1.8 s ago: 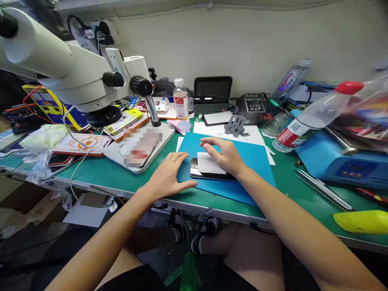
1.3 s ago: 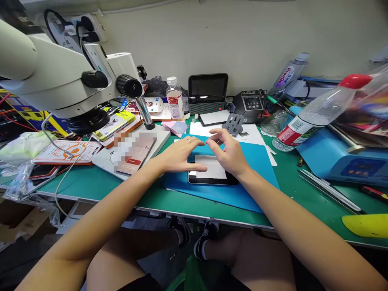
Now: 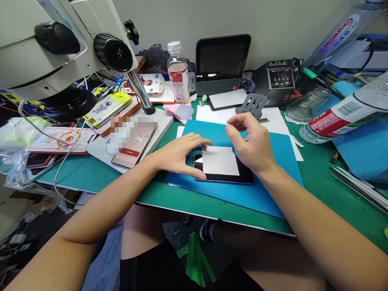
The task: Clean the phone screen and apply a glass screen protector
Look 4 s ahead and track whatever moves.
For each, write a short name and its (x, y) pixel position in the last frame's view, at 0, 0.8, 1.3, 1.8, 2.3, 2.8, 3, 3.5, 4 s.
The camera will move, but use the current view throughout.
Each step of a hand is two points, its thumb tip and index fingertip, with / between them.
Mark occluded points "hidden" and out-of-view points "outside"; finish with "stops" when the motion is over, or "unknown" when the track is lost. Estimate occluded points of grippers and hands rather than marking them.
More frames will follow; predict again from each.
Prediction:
white cleaning wipe: (220, 161) (220, 161) (220, 161) (220, 161) (220, 161) (220, 161) (220, 161) (218, 160) (205, 161)
left hand: (207, 181)/(214, 148) (206, 184)/(216, 151) (206, 187)/(217, 152) (206, 186)/(216, 151) (208, 181)/(213, 151) (207, 176)/(210, 151) (202, 166)/(206, 152) (190, 152)/(196, 147) (193, 146)/(198, 146)
right hand: (229, 127)/(228, 127) (229, 125)/(228, 125) (227, 125)/(227, 125) (226, 124)/(226, 123) (223, 125)/(223, 124) (221, 126)/(219, 127) (218, 131)/(216, 132) (221, 198)/(215, 165) (192, 197)/(198, 164)

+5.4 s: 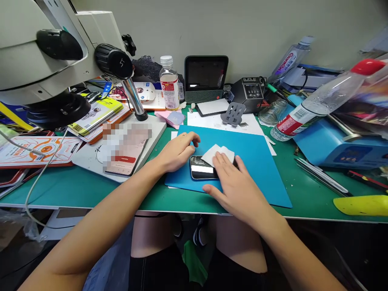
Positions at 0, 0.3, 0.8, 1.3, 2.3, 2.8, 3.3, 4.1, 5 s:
smartphone with black screen and silver frame: (213, 168) (213, 168) (213, 168) (213, 168) (213, 168) (213, 168) (213, 168) (216, 168) (224, 133)
white cleaning wipe: (218, 158) (198, 165) (231, 159) (201, 160) (200, 159) (232, 166) (201, 157) (253, 163) (282, 153)
left hand: (192, 147)/(199, 145) (192, 147)/(198, 148) (205, 182)/(201, 156) (198, 179)/(191, 160) (196, 174)/(201, 153) (198, 177)/(204, 152) (203, 183)/(209, 137) (199, 178)/(198, 157) (236, 155)/(237, 107)
right hand: (201, 186)/(210, 158) (186, 204)/(190, 168) (225, 186)/(226, 160) (185, 202)/(190, 165) (186, 195)/(194, 160) (228, 199)/(226, 170) (188, 195)/(193, 159) (243, 169)/(238, 152) (241, 131)/(232, 117)

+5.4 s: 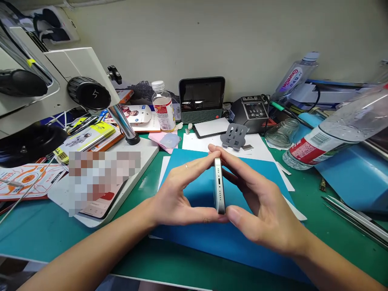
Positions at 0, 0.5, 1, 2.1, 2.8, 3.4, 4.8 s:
smartphone with black screen and silver frame: (219, 185) (217, 184) (220, 187) (222, 190) (223, 193) (224, 193) (216, 188)
clear glass screen protector with black rim: hidden hidden hidden hidden (233, 194) (235, 194) (225, 189)
left hand: (226, 223)/(226, 152) (224, 220)/(225, 148) (224, 223)/(226, 154) (229, 228)/(231, 156) (229, 225)/(233, 158) (229, 223)/(232, 157) (219, 215)/(223, 156)
right hand: (225, 204)/(218, 147) (224, 200)/(212, 140) (228, 205)/(212, 146) (228, 206)/(213, 156) (233, 209)/(214, 157) (234, 207)/(215, 157) (220, 217)/(217, 153)

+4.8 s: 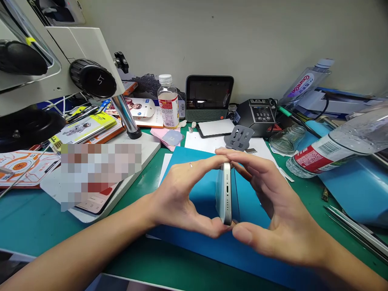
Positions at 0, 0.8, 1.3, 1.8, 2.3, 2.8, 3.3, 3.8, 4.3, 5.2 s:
smartphone with black screen and silver frame: (224, 192) (218, 182) (204, 185) (205, 203) (220, 210) stops
white cleaning wipe: (277, 206) (277, 206) (277, 206) (277, 206) (273, 203) (234, 207) (226, 207) (198, 196) (196, 193) (193, 197)
clear glass screen protector with black rim: (235, 194) (238, 188) (274, 160) (247, 168) (235, 175) stops
left hand: (226, 221)/(238, 159) (225, 213)/(233, 159) (200, 205)/(202, 159) (183, 220)/(186, 184) (199, 227)/(201, 188) (198, 225)/(200, 190) (196, 245)/(200, 189) (189, 260)/(208, 185) (178, 190)/(192, 183) (180, 182)/(187, 187)
right hand: (229, 225)/(231, 156) (238, 212)/(231, 160) (291, 163)/(294, 130) (270, 176)/(260, 149) (280, 212)/(272, 193) (231, 245)/(230, 206) (208, 264)/(217, 209) (185, 235)/(187, 196) (173, 234)/(189, 194) (166, 230)/(189, 191)

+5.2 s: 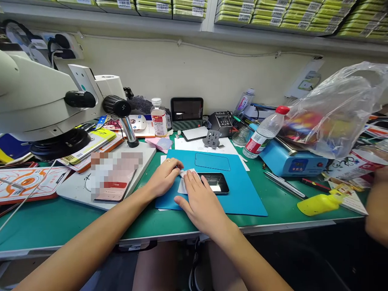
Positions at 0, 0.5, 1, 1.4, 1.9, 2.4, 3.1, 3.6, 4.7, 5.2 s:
white cleaning wipe: (187, 180) (193, 183) (201, 181) (209, 182) (216, 182) (217, 187) (217, 181) (203, 179) (186, 191) (190, 184)
left hand: (179, 168)/(183, 171) (182, 170)/(185, 171) (184, 171)/(186, 173) (185, 170)/(186, 172) (193, 186)/(190, 174) (188, 171)/(188, 168) (187, 167)/(188, 168) (187, 165)/(187, 167) (182, 161)/(186, 165) (182, 159)/(187, 165)
right hand: (175, 197)/(184, 175) (186, 201)/(191, 178) (192, 202)/(202, 177) (199, 201)/(207, 177) (205, 201)/(217, 177) (204, 204)/(217, 179) (203, 202)/(218, 176) (180, 205)/(200, 174) (178, 216)/(186, 181) (188, 205)/(192, 176)

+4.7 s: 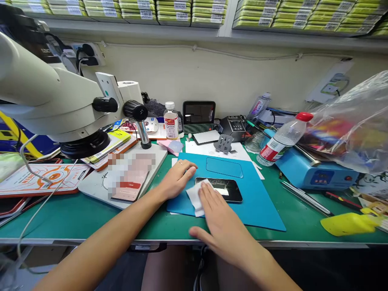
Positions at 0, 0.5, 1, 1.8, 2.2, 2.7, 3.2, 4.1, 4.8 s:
white cleaning wipe: (199, 197) (204, 191) (210, 190) (205, 184) (227, 186) (201, 190) (204, 189) (235, 201) (239, 204)
left hand: (195, 167)/(198, 171) (195, 164)/(199, 170) (191, 161)/(196, 167) (190, 162)/(196, 169) (191, 162)/(196, 169) (190, 161)/(195, 169) (190, 161)/(195, 170) (192, 163)/(196, 171) (202, 177)/(201, 175)
right hand: (190, 222)/(197, 186) (200, 212)/(204, 182) (190, 215)/(198, 185) (181, 208)/(197, 177) (212, 208)/(219, 182) (184, 223)/(191, 191) (183, 220)/(193, 188) (226, 233)/(227, 197) (224, 230)/(229, 196)

